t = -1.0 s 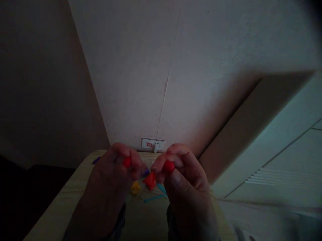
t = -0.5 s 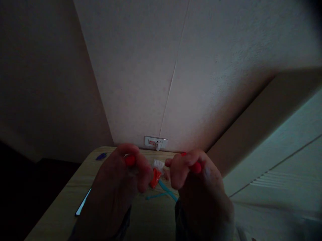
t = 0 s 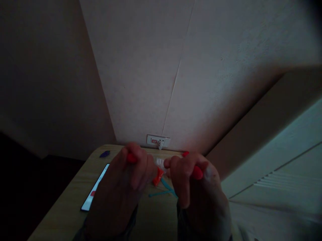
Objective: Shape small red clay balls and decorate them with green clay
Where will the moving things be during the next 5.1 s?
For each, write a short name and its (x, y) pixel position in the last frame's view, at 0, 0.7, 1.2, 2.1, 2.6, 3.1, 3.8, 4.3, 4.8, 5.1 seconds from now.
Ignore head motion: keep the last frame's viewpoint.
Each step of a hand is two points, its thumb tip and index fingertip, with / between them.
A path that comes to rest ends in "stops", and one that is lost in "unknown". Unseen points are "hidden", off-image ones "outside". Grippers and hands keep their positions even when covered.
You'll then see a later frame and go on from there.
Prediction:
small red clay ball: (132, 158) (139, 164) (142, 162) (143, 164) (147, 158) (141, 161) (136, 166) (142, 168) (142, 166) (135, 168)
small red clay ball: (197, 173) (191, 166) (189, 169) (200, 173) (195, 167) (190, 170) (197, 171) (194, 171) (184, 169) (197, 174)
left hand: (130, 145)/(141, 161) (141, 162)/(143, 162) (138, 155)/(146, 158) (138, 157)/(149, 165) (143, 152)/(155, 155) (134, 151)/(152, 158) (134, 149)/(155, 160) (139, 164)/(153, 168) (141, 175)/(148, 170) (133, 150)/(147, 172)
right hand: (207, 164)/(186, 176) (197, 164)/(182, 158) (197, 166)/(184, 163) (213, 162)/(188, 175) (202, 168)/(190, 167) (190, 176)/(187, 166) (205, 163)/(184, 173) (204, 172)/(185, 175) (185, 176)/(183, 167) (206, 167)/(182, 181)

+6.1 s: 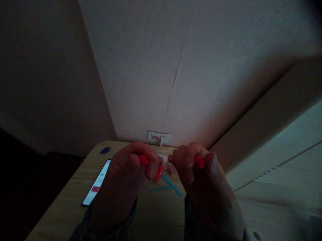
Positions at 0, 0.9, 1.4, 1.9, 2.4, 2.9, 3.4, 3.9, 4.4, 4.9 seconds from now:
small red clay ball: (144, 160) (161, 162) (163, 164) (163, 163) (165, 167) (159, 167) hidden hidden hidden (150, 209)
small red clay ball: hidden hidden hidden hidden hidden hidden (168, 196) (159, 206) hidden hidden
left hand: (135, 155)/(154, 165) (165, 166)/(165, 160) (164, 164)/(165, 159) (160, 161)/(162, 159) (162, 163)/(164, 164) (157, 164)/(163, 166) (143, 202)/(145, 203) (146, 210)/(155, 206) (150, 206)/(152, 205) (131, 197)/(138, 192)
right hand: (212, 153)/(187, 173) (190, 168)/(188, 161) (193, 172)/(184, 163) (199, 168)/(187, 160) (223, 165)/(207, 165) (217, 157)/(204, 156) (166, 190)/(164, 195) (158, 206)/(157, 205) (157, 207)/(154, 205) (157, 209)/(155, 204)

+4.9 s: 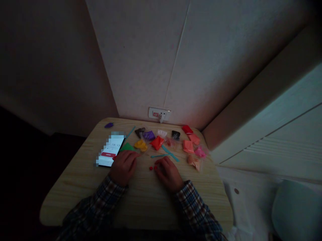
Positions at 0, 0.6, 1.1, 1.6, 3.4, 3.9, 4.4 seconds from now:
green clay packet: (128, 148) (132, 151) (134, 149) (135, 154) hidden (143, 177) (141, 174)
thin teal sculpting tool: (158, 156) (158, 156) (156, 158) (165, 152) (157, 177) (159, 181) (162, 179)
left hand: (134, 158)/(140, 156) (130, 156)/(137, 147) (136, 151)/(133, 146) (140, 159)/(134, 149) unknown
right hand: (157, 168)/(155, 165) (167, 156)/(164, 155) (163, 158)/(161, 157) (168, 152)/(166, 154) (173, 177)/(173, 184) (167, 178)/(174, 192) (170, 170)/(175, 184)

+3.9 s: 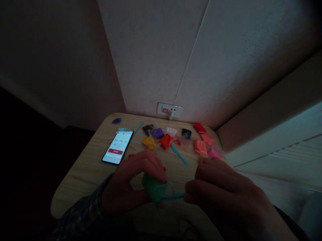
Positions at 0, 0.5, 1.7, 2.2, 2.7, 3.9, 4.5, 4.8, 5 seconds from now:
green clay packet: (155, 187) (154, 185) hidden hidden hidden hidden (138, 147) (140, 152) (140, 154)
thin teal sculpting tool: (176, 196) (181, 193) (185, 164) (188, 164) (182, 163) (170, 160) stops
left hand: (165, 195)/(167, 186) (161, 195)/(165, 182) (146, 157)/(151, 149) (147, 151)/(150, 149) (150, 156)/(155, 148) (161, 162)/(161, 158) (161, 164)/(160, 158) (145, 154)/(151, 149) (130, 156)/(146, 149)
right hand: (187, 193)/(193, 208) (189, 182)/(194, 197) (196, 163)/(195, 172) (198, 163)/(195, 171) (192, 162)/(189, 170) (177, 161)/(176, 165) (175, 162)/(175, 168) stops

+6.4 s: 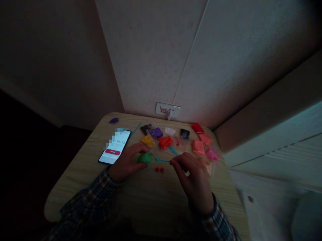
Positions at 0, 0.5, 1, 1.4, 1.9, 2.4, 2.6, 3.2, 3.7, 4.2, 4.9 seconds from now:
green clay packet: (145, 158) (148, 161) (151, 161) (145, 159) (130, 147) (135, 142) (138, 139) stops
thin teal sculpting tool: (165, 161) (161, 162) (164, 161) (166, 160) (186, 153) (185, 153) (183, 154) (191, 151) (187, 151) (148, 152) (162, 148)
dark brown clay packet: (146, 129) (146, 129) (146, 129) (146, 129) (146, 129) (146, 129) (146, 129) (145, 125) (129, 136) (131, 147) (134, 153)
red clay packet: hidden hidden (121, 162) (121, 162) (121, 162) (129, 162) (133, 162) (141, 154) (140, 153) (140, 153) (146, 152)
left hand: (147, 161)/(150, 154) (152, 166)/(153, 156) (153, 166)/(159, 154) (155, 164)/(155, 153) (134, 140)/(136, 143) (150, 152)/(151, 147) (149, 133)/(149, 126) (145, 130)/(147, 123) (136, 135)/(132, 133) (139, 145)/(136, 142) (148, 157)/(142, 152)
right hand: (172, 161)/(171, 168) (167, 163)/(166, 170) (170, 162)/(170, 168) (174, 162)/(173, 166) (192, 157)/(191, 160) (190, 158)/(189, 160) (189, 158)/(188, 160) (196, 158)/(194, 160) (185, 157)/(182, 160) (145, 153)/(145, 157) (152, 147)/(153, 151)

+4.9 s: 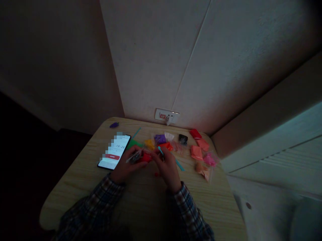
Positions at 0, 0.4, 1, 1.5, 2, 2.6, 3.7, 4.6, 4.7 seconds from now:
dark brown clay packet: (135, 157) (134, 154) (133, 154) stops
red clay packet: (146, 157) (144, 164) stops
left hand: (148, 162)/(142, 157) (146, 157)/(141, 155) (145, 154)/(140, 154) (143, 152)/(140, 153) (143, 154)/(137, 154) stops
right hand: (152, 152)/(153, 156) (151, 153)/(153, 157) (147, 156)/(149, 158) (149, 155)/(151, 156) (150, 155)/(152, 157) (150, 156)/(152, 158) (149, 155)/(151, 159) (145, 157)/(149, 160) (152, 153)/(154, 157)

